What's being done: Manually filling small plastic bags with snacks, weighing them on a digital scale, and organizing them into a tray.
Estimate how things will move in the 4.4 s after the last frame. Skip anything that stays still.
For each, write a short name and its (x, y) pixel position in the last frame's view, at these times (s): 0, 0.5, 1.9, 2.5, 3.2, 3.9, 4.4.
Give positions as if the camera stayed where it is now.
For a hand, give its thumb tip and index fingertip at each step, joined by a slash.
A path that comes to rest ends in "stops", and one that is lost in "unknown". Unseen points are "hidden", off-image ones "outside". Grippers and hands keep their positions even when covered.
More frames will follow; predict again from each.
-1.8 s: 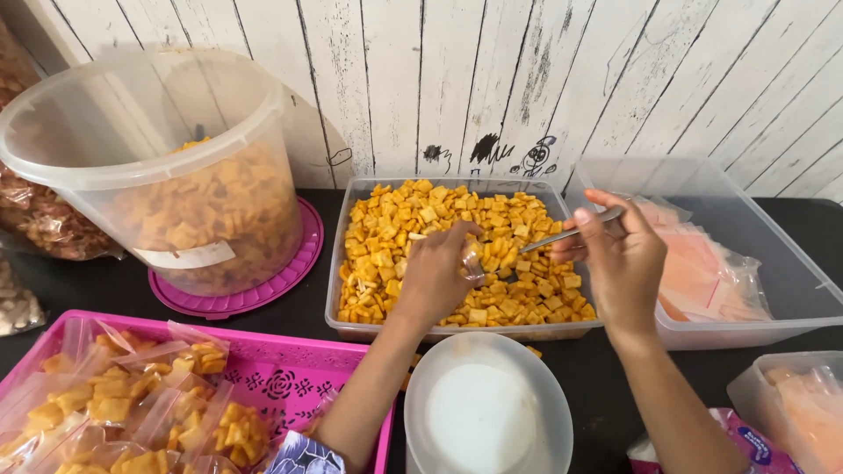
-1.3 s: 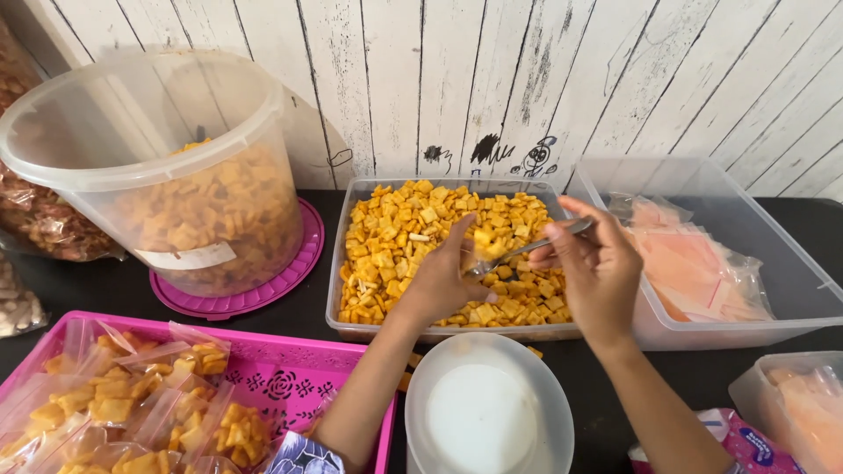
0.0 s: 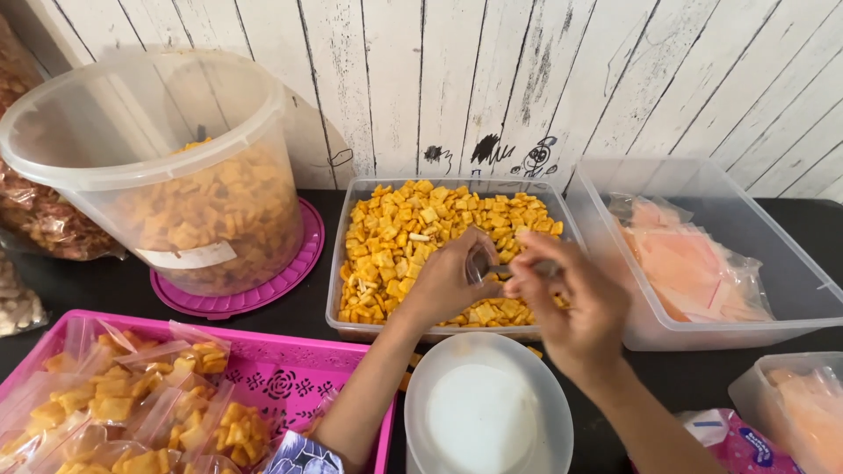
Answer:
metal spoon: (502, 270) (549, 247) (514, 256) (537, 252) (523, 261) (497, 295) (497, 295)
small clear zip bag: (479, 266) (461, 247) (475, 264) (472, 263) (466, 268) (500, 260) (518, 304)
left hand: (507, 295)/(492, 257) (490, 256)/(476, 231) (483, 289)/(484, 236) (497, 283)/(491, 218) (468, 232)/(476, 188) (530, 244)/(536, 196) (510, 287)/(510, 266)
right hand: (516, 268)/(523, 239) (584, 217)/(577, 205) (537, 249)/(551, 212) (566, 247)/(581, 214) (539, 277)/(538, 259) (513, 257)/(532, 199) (541, 287)/(548, 262)

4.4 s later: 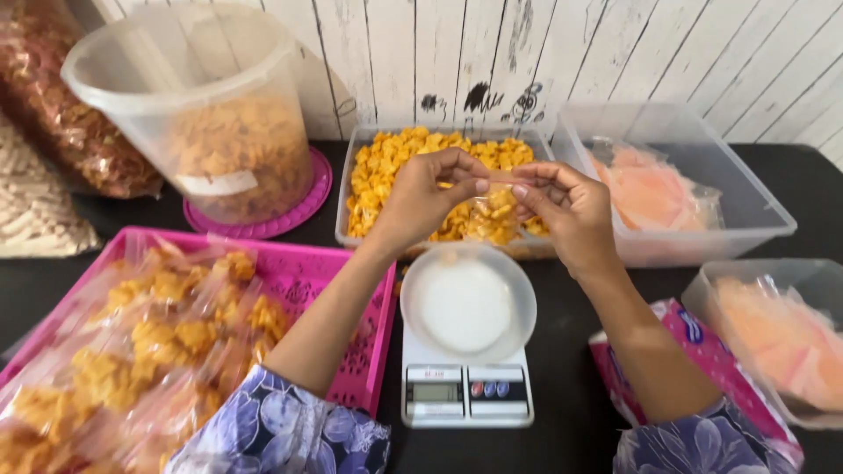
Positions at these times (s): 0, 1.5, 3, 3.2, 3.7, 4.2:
small clear zip bag: (495, 203) (471, 257) (472, 272) (481, 248) (480, 303) (365, 329)
left hand: (487, 186)/(488, 171) (464, 235)/(460, 213) (479, 247)/(466, 236) (475, 240)/(473, 233) (488, 278)/(482, 274) (339, 324)/(338, 315)
right hand: (514, 189)/(521, 170) (483, 239)/(486, 215) (489, 244)/(485, 223) (499, 234)/(497, 213) (508, 271)/(508, 264) (400, 286)/(391, 275)

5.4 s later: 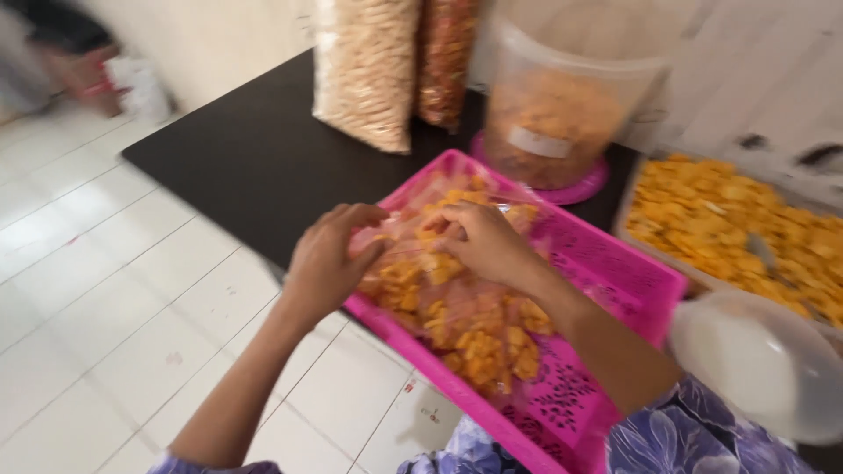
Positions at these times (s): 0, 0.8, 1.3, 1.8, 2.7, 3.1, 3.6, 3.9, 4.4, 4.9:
left hand: (381, 244)/(389, 216) outside outside outside outside outside outside outside (842, 241)/outside outside
right hand: (431, 251)/(427, 236) outside outside outside outside outside outside outside outside outside

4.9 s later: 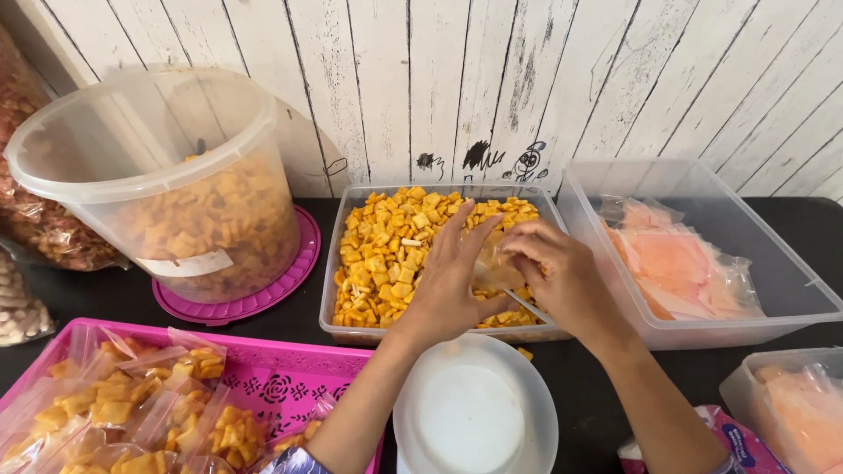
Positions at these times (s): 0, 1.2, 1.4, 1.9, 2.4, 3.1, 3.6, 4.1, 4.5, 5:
metal spoon: (518, 299) (518, 299) (518, 299) (518, 299) (518, 299) (518, 299) (502, 285) (534, 256) (519, 263) (563, 225)
small clear zip bag: (494, 266) (491, 268) (486, 273) (490, 273) (485, 266) (466, 254) (444, 243) (444, 246) (447, 246) (457, 252)
left hand: (517, 304)/(502, 217) (519, 298)/(502, 248) (508, 286)/(495, 249) (502, 296)/(500, 249) (503, 280)/(494, 246) (492, 268)/(475, 236) (479, 244)/(446, 219) (470, 252)/(447, 225) (467, 255)/(449, 229) (472, 265)/(451, 242)
right hand: (508, 255)/(498, 257) (490, 278)/(491, 255) (492, 281)/(483, 261) (505, 280)/(492, 256) (504, 261)/(499, 247) (510, 236)/(525, 223) (523, 305)/(526, 302) (565, 225)/(554, 233) (548, 244)/(539, 239) (612, 203)/(603, 200)

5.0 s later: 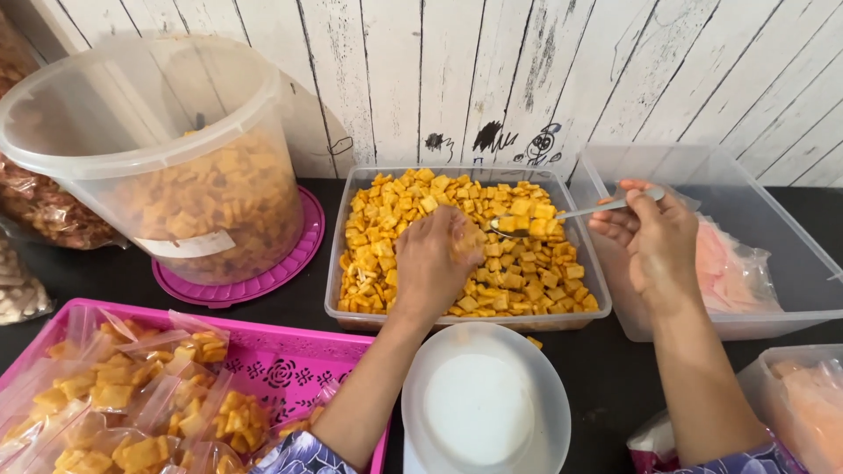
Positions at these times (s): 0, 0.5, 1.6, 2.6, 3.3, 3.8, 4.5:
metal spoon: (577, 213) (544, 231) (560, 232) (569, 222) (552, 225) (577, 213) (509, 247)
small clear zip bag: (466, 240) (475, 254) (450, 230) (461, 243) (476, 252) (477, 250) (481, 259)
left hand: (482, 253)/(460, 229) (485, 287)/(473, 234) (489, 239)/(457, 205) (473, 266)/(460, 227) (491, 277)/(478, 236) (495, 275)/(484, 228) (499, 286)/(492, 243)
right hand: (630, 191)/(620, 188) (587, 197)/(584, 194) (592, 200)/(587, 199) (624, 194)/(618, 188) (593, 187)/(595, 169) (620, 180)/(635, 145) (531, 241)/(534, 206)

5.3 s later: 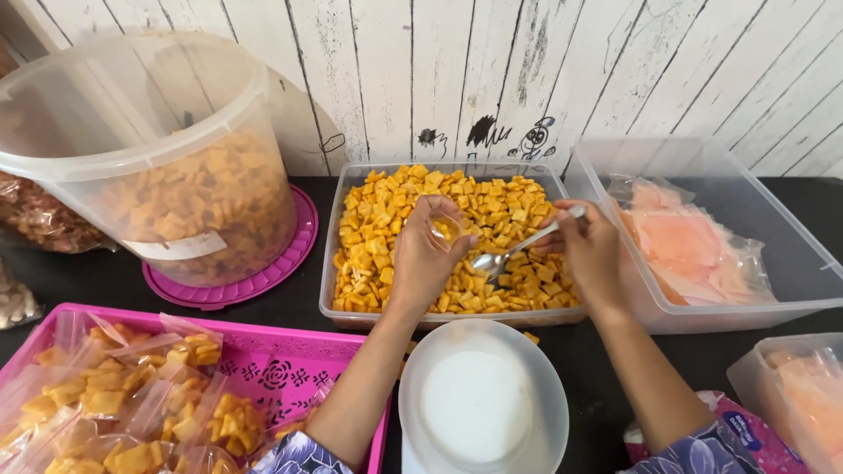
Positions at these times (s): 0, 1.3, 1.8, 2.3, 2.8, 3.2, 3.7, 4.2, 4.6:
metal spoon: (526, 244) (468, 241) (557, 226) (557, 226) (550, 233) (562, 204) (509, 235) (507, 254) (507, 254)
small clear zip bag: (449, 233) (465, 249) (444, 248) (430, 228) (446, 234) (460, 243) (465, 250) (459, 263) (470, 270)
left hand: (470, 238)/(453, 213) (483, 272)/(481, 218) (464, 219)/(451, 188) (465, 217)/(438, 182) (471, 240)/(453, 200) (475, 254)/(468, 213) (486, 266)/(475, 206) (474, 219)/(467, 190) (488, 233)/(490, 192)
right hand: (569, 211)/(561, 206) (482, 275)/(474, 255) (596, 195)/(591, 189) (597, 194)/(590, 193) (598, 205)/(594, 196) (626, 171)/(625, 166) (537, 242)/(548, 225) (544, 244)/(543, 226) (515, 242)/(512, 210)

